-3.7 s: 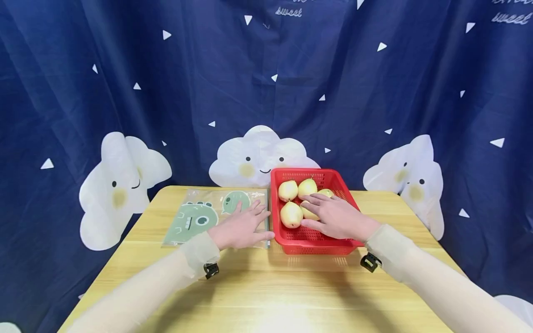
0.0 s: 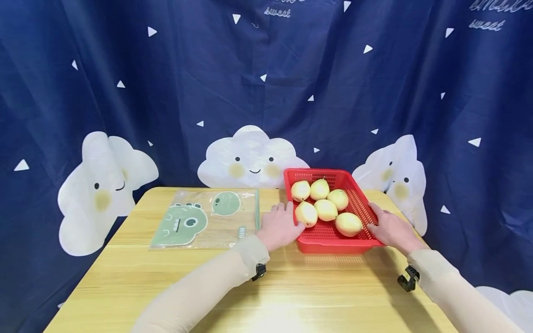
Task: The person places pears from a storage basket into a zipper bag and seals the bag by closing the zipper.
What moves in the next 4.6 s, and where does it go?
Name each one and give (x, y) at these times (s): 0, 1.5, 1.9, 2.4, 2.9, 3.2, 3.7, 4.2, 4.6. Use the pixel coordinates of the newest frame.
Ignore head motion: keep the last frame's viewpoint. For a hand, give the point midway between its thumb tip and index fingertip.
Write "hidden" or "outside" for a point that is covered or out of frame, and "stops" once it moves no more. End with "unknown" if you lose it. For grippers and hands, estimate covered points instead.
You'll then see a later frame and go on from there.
red plastic basket: (330, 211) (345, 210) stops
left hand: (295, 212) (315, 214) (316, 213) (310, 212) (283, 225) (269, 224) (252, 216) stops
right hand: (368, 215) (385, 213) (385, 214) (380, 210) (343, 204) (322, 197) (293, 190) (274, 188) (264, 195)

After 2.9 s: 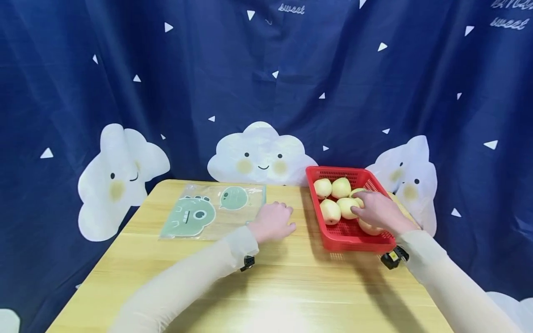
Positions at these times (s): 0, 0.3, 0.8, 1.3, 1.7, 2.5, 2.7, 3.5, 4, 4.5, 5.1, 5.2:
clear zipper bag with green dinosaur print: (216, 211) (216, 211) (216, 211) (216, 211) (216, 211) (217, 213) (216, 212) (219, 215) (222, 226) (224, 224) (227, 217) (227, 217)
left hand: (289, 221) (276, 220) (259, 212) (258, 215) (261, 216) (261, 222) (259, 223) (260, 217) (256, 210) (254, 206) (254, 194) (255, 193)
right hand: (351, 203) (330, 196) (301, 188) (282, 184) (272, 191) (269, 204) (268, 206) (262, 215) (268, 221) stops

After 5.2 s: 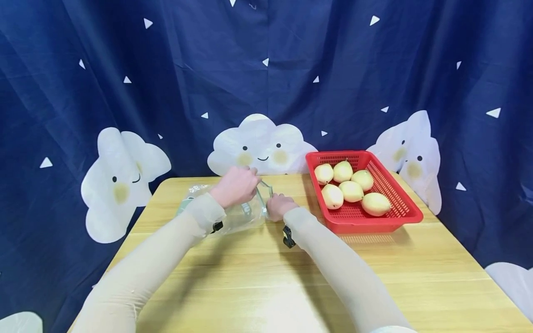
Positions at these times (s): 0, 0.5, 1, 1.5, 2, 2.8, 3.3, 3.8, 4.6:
left hand: (252, 185) (252, 186) (252, 193) (253, 196) (254, 197) (254, 200) (254, 201) stops
right hand: (269, 212) (270, 212) (265, 209) (271, 199) (296, 182) (321, 184) (324, 190) (322, 195) (321, 199)

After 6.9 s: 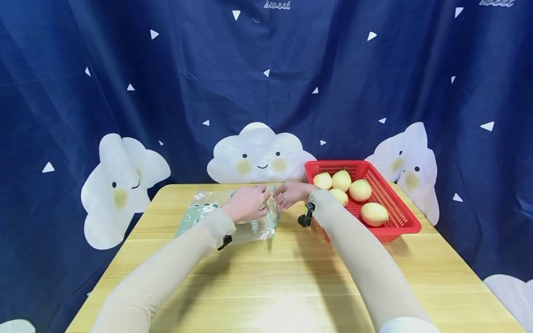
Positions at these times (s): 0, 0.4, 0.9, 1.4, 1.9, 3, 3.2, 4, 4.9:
pale yellow pear: (338, 197) (338, 197) (338, 197) (338, 197) (338, 197) (338, 201) (338, 202) (338, 203) (303, 179)
right hand: (273, 200) (286, 190) (310, 179) (325, 188) (330, 192) (334, 200) (334, 199) (333, 200) (303, 176)

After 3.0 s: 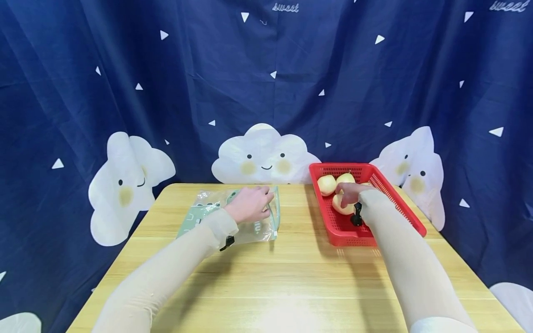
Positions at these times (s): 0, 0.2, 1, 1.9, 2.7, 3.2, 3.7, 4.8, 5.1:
pale yellow pear: (344, 203) (345, 204) (345, 206) (312, 181) (286, 204) (270, 213) stops
right hand: (338, 202) (339, 202) (338, 202) (308, 178) (281, 200) (282, 195) (290, 192) (297, 190) (284, 210)

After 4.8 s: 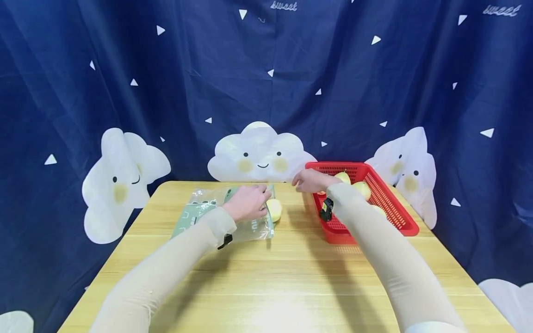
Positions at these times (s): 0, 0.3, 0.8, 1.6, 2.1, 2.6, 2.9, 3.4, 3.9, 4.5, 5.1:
right hand: (293, 188) (281, 208) (276, 214) (258, 210) (265, 213) (267, 213) (271, 210) (282, 193) (302, 172) (316, 179) (318, 183)

